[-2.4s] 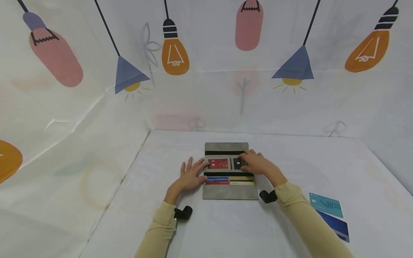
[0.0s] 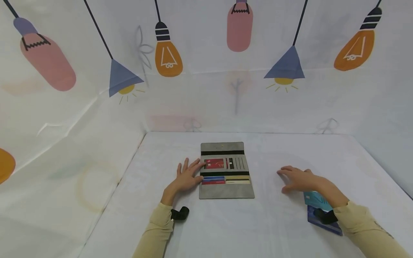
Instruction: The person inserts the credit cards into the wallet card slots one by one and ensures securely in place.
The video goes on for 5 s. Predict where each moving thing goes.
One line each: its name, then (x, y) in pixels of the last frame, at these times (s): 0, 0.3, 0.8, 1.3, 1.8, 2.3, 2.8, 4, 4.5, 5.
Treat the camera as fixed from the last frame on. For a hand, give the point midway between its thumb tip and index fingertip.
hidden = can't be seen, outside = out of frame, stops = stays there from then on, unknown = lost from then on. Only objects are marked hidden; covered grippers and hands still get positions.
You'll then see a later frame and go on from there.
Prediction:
teal VIP card: (318, 201) (318, 201) (322, 202) (325, 202) (325, 196) (325, 194) (309, 187) (263, 166) (254, 155) (249, 158)
right hand: (283, 185) (302, 190) (329, 204) (329, 205) (331, 199) (331, 196) (315, 186) (268, 162) (258, 152) (253, 154)

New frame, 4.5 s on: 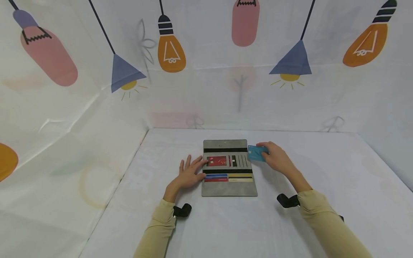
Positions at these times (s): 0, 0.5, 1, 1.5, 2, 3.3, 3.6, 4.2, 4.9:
teal VIP card: (258, 153) (252, 156) (249, 159) (248, 163) (247, 161) (248, 161) (246, 161) (244, 161) (241, 161)
right hand: (261, 150) (257, 152) (254, 155) (253, 161) (249, 158) (256, 163) (254, 162) (248, 162) (243, 161)

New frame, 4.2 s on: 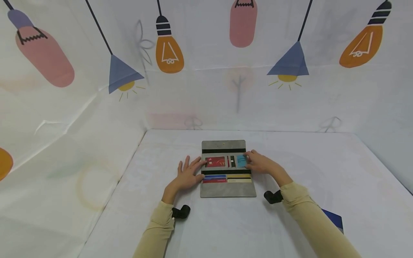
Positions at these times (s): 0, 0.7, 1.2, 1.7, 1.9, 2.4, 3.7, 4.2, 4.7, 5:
dark blue credit card: (334, 219) (334, 219) (334, 219) (334, 219) (334, 219) (334, 219) hidden (341, 230) (339, 223) (328, 211)
right hand: (246, 162) (241, 162) (242, 162) (256, 168) (260, 170) (273, 180) unknown

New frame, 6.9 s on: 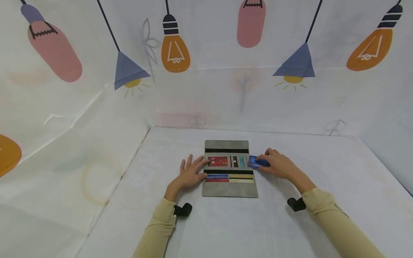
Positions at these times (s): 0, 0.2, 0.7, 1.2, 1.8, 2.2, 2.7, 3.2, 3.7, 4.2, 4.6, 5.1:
dark blue credit card: (259, 163) (257, 163) (255, 162) (255, 163) (252, 163) (254, 163) (254, 163) (252, 162) (250, 162) (248, 162) hidden hidden
right hand: (260, 167) (260, 166) (256, 165) (256, 166) (252, 164) (261, 165) (262, 165) (259, 164) (253, 164) (252, 163) stops

